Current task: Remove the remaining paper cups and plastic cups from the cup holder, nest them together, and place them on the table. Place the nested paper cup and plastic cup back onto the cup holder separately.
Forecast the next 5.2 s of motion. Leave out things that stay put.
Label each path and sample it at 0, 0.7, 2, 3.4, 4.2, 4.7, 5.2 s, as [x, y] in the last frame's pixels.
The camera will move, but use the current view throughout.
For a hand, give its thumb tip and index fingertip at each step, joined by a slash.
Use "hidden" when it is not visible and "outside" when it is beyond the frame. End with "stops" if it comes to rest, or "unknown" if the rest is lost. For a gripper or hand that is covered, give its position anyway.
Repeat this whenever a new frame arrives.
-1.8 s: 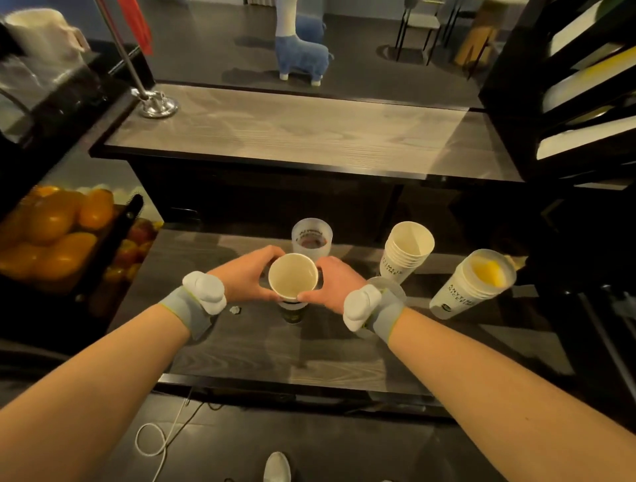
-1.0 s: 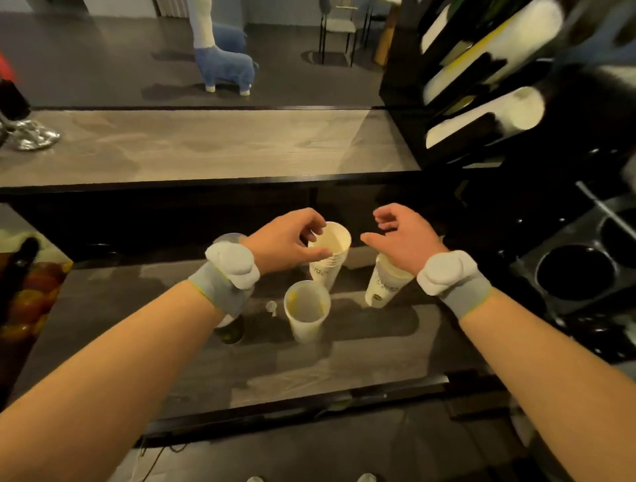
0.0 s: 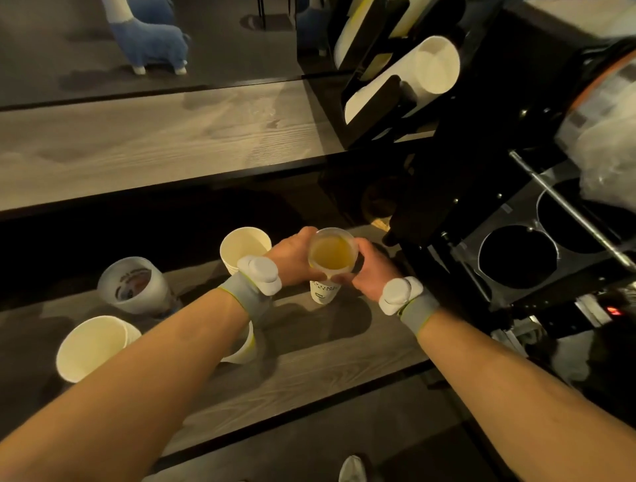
translucent yellow plastic cup: [332, 253] [332, 231] [204, 299] hidden [223, 328] stops
white paper cup stack with green logo: [324, 289] [324, 289] [324, 289] [326, 272] [310, 230] [217, 192] [235, 252]
left hand: [330, 275]/[319, 235] [329, 252]/[320, 206] [192, 327]/[191, 274] [328, 293]/[312, 248] [308, 212]/[300, 181] [203, 199]/[201, 152] [237, 265]/[226, 213]
right hand: [331, 278]/[344, 243] [331, 255]/[345, 218] [202, 329]/[217, 279] [335, 290]/[352, 251] [304, 218]/[328, 182] [213, 201]/[238, 153] [237, 267]/[249, 229]

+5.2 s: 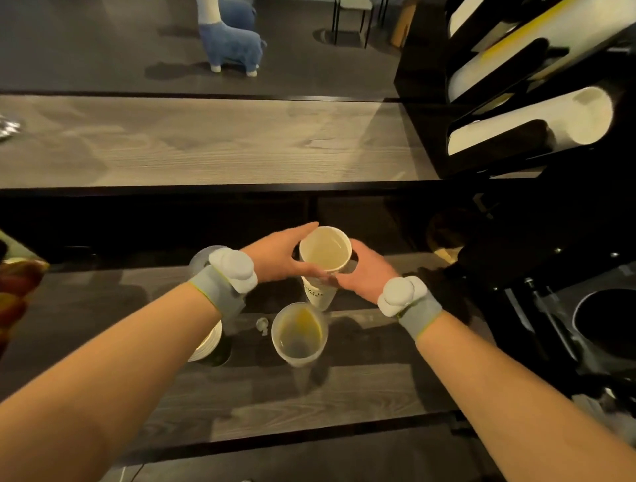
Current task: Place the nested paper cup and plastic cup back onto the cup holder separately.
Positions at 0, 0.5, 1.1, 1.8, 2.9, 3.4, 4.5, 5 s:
white paper cup stack with green logo: [324, 260] [337, 255] [489, 223] outside outside outside outside outside
white paper cup stack with green logo: [319, 292] [327, 285] [546, 317] outside outside outside outside outside
left hand: [326, 274]/[318, 221] [340, 274]/[334, 217] [497, 208]/[461, 133] outside [612, 125]/[593, 74] [602, 132]/[579, 102] [603, 134]/[630, 64] [584, 148]/[597, 78]
right hand: [323, 276]/[336, 240] [334, 296]/[343, 264] [505, 208]/[495, 197] outside outside outside outside outside

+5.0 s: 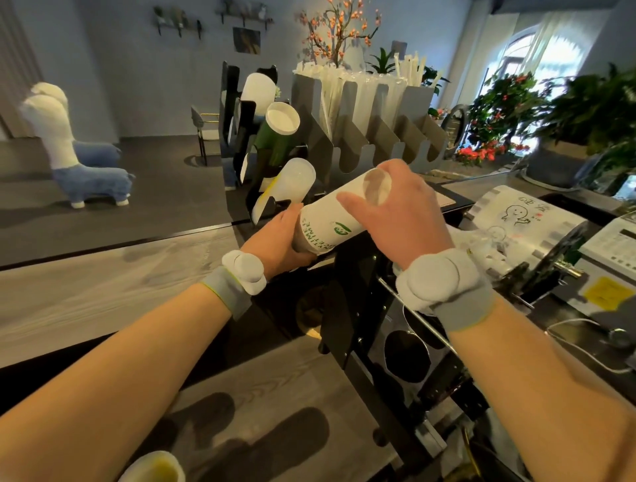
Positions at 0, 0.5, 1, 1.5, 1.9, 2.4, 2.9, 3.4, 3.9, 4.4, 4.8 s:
yellow plastic cup stack: [154, 468] [154, 468] [154, 468] outside [165, 478] [183, 312] [262, 148] [349, 104] [339, 147] [328, 155] [304, 164]
white paper cup stack with green logo: [336, 216] [312, 219] [307, 225] stops
white paper cup stack with green logo: [344, 211] [315, 217] [322, 230] hidden hidden hidden hidden hidden hidden hidden hidden
left hand: [317, 254]/[309, 213] [306, 247]/[300, 210] [223, 315]/[224, 301] outside/[153, 434] outside/[156, 424] [152, 317]/[154, 234] [137, 117]/[201, 133] [280, 179]/[274, 116] [303, 200]/[288, 148] [307, 189]/[286, 143] [299, 191]/[287, 155]
right hand: [342, 188]/[373, 166] [310, 215]/[327, 186] [236, 293]/[241, 258] outside outside/[156, 467] [147, 300]/[175, 271] [313, 135]/[333, 131] [395, 27]/[413, 8] [340, 123]/[356, 75] [329, 149]/[343, 105] [299, 147]/[307, 114]

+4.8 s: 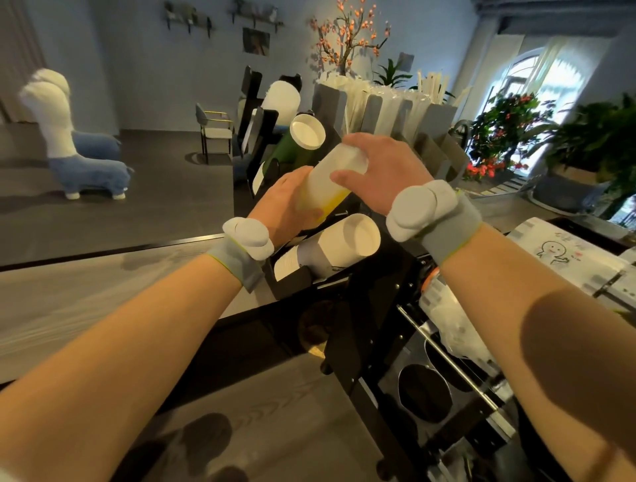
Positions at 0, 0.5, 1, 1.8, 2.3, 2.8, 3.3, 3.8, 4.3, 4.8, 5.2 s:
green paper cup stack: outside outside outside outside [41, 417] [163, 151] [344, 50] [357, 88] [329, 109] [303, 136] [304, 137]
yellow plastic cup stack: [330, 181] [318, 198] stops
left hand: [323, 210]/[312, 169] [303, 212]/[298, 193] [59, 391]/[68, 381] outside [38, 446]/[36, 331] [127, 72]/[95, 30] [269, 99]/[249, 59] [312, 145]/[287, 121] [306, 152]/[291, 122] [302, 152]/[288, 123] [297, 159]/[282, 141]
right hand: [333, 167]/[343, 130] [326, 178]/[344, 144] [126, 361]/[127, 338] outside [22, 443]/[75, 369] [133, 225]/[207, 198] outside/[420, 18] [367, 15]/[410, 6] [341, 93]/[350, 29] [309, 120]/[318, 79] [316, 130]/[327, 77]

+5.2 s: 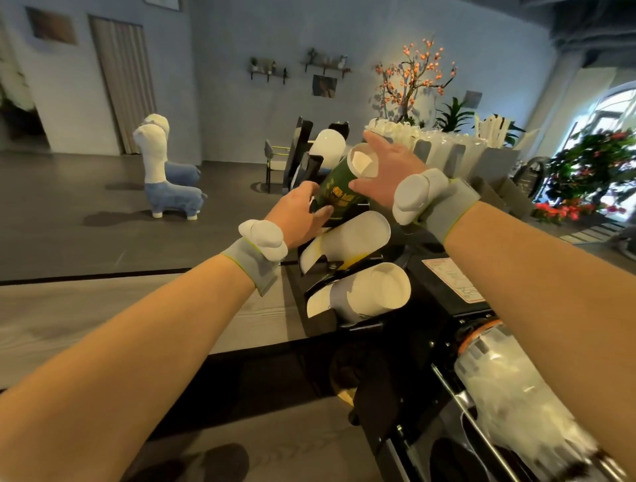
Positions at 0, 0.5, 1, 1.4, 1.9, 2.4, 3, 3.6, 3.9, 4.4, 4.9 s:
frosted plastic cup stack with red and blue print: outside outside outside outside [27, 413] [77, 163] [330, 67] [350, 100] [355, 108] [364, 107] [352, 114]
left hand: [330, 207]/[319, 188] [144, 346]/[153, 337] outside/[11, 448] outside/[40, 472] [29, 439]/[54, 361] [62, 145]/[56, 80] [291, 114]/[269, 71] [332, 157]/[322, 122] [336, 158]/[326, 128] [345, 162]/[332, 126] [334, 164]/[319, 130]
right hand: [351, 182]/[366, 132] [192, 315]/[210, 280] outside/[106, 475] outside [13, 419]/[73, 390] [84, 266]/[138, 243] outside/[380, 20] [347, 64]/[375, 37] [352, 77]/[375, 43] [370, 63]/[398, 63] [354, 89]/[376, 67]

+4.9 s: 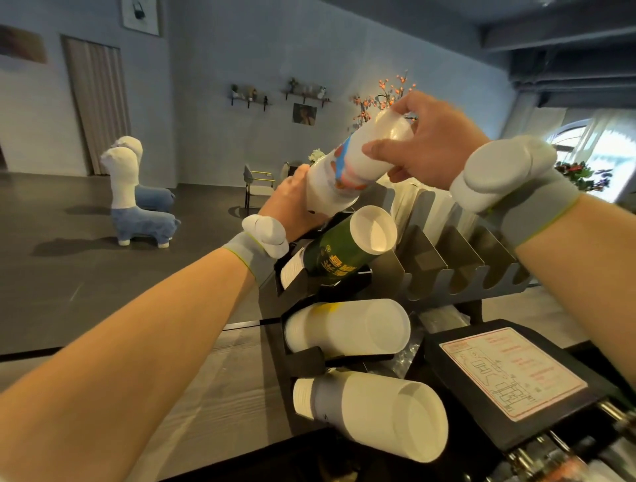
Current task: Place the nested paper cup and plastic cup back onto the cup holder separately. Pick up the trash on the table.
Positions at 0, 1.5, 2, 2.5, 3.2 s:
frosted plastic cup stack with red and blue print: [355, 164] [311, 188] [311, 188] hidden hidden
left hand: [329, 216]/[311, 175] [95, 341]/[107, 345] outside outside outside
right hand: [361, 138]/[386, 112] [204, 264]/[224, 263] outside outside outside

